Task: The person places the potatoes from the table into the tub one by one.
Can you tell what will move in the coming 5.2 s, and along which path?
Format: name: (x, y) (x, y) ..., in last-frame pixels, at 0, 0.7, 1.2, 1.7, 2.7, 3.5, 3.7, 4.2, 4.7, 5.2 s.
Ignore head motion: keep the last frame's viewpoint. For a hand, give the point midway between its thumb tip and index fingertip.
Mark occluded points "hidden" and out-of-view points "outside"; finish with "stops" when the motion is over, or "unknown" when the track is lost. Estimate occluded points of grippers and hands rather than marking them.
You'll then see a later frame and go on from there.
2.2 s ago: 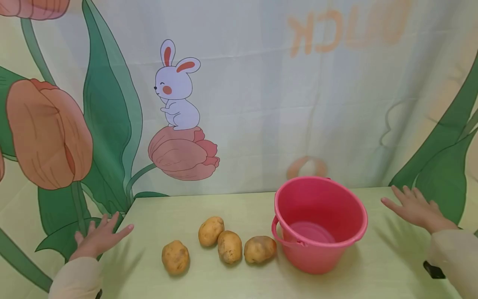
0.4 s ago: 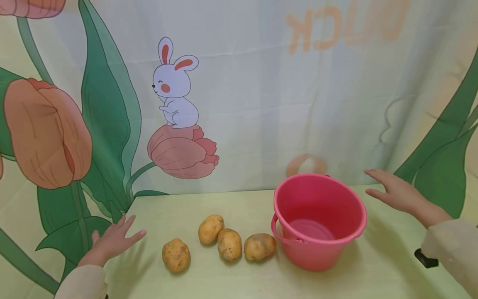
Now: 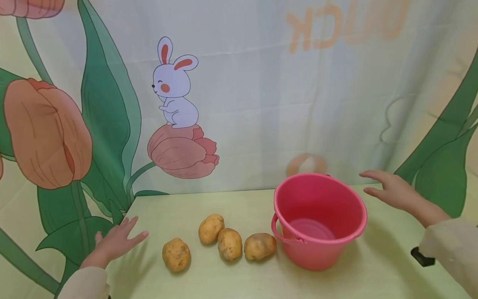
right hand: (352, 180) (348, 182) (344, 185) stops

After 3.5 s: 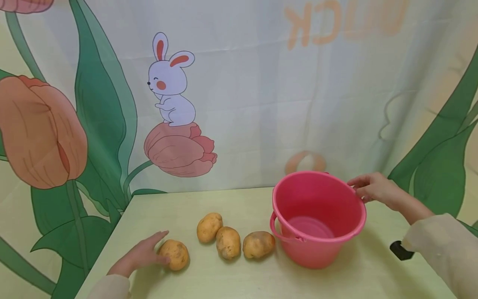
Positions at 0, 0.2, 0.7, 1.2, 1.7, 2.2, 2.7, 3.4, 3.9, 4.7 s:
yellow-brown potato: (174, 255) (174, 256) (174, 256) (175, 256) (176, 255) (174, 252) (173, 244) (178, 231) (189, 223) (206, 215)
left hand: (176, 239) (177, 241) (177, 242) (177, 244) (179, 244) (177, 239) (176, 233) (180, 221) (190, 214) (206, 206)

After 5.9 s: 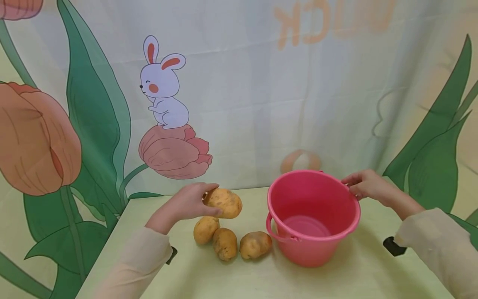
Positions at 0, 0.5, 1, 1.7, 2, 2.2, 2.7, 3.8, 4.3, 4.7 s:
yellow-brown potato: (225, 203) (238, 197) (251, 195) (270, 192) (275, 193) (280, 195) (289, 199) (300, 212) (300, 216) (300, 219)
left hand: (222, 195) (235, 190) (248, 187) (264, 185) (269, 186) (274, 187) (283, 191) (294, 203) (295, 209) (294, 213)

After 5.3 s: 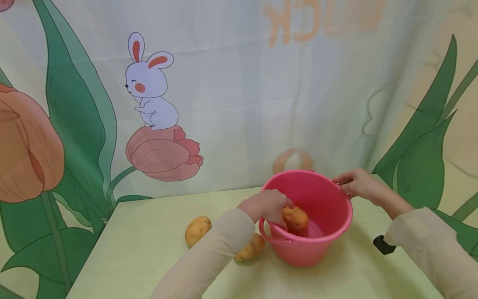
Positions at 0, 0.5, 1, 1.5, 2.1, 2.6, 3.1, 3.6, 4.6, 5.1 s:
left hand: (286, 215) (287, 213) (284, 207) (279, 201) (269, 196) (261, 191) (249, 189) (234, 191) (220, 205) (215, 210)

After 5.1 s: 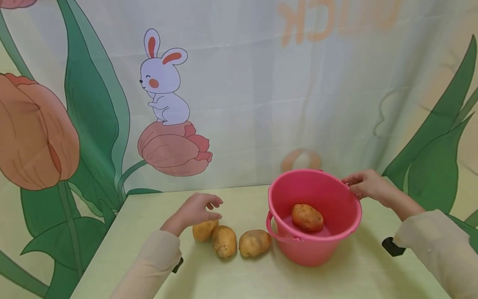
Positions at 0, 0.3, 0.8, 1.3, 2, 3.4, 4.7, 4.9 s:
smooth yellow potato: (205, 230) (205, 230) (205, 230) (213, 233) (211, 226) (208, 228) (209, 215) (208, 217)
left hand: (224, 206) (221, 210) (217, 213) (214, 215) (209, 215) (205, 222) (204, 215) (204, 215)

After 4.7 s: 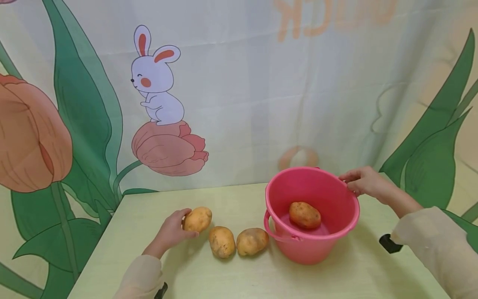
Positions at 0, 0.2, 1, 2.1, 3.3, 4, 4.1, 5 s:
smooth yellow potato: (197, 221) (197, 221) (203, 218) (212, 211) (222, 206) (230, 203) (231, 202) (247, 198)
left hand: (199, 216) (199, 216) (205, 213) (212, 207) (221, 203) (227, 199) (228, 199) (243, 195)

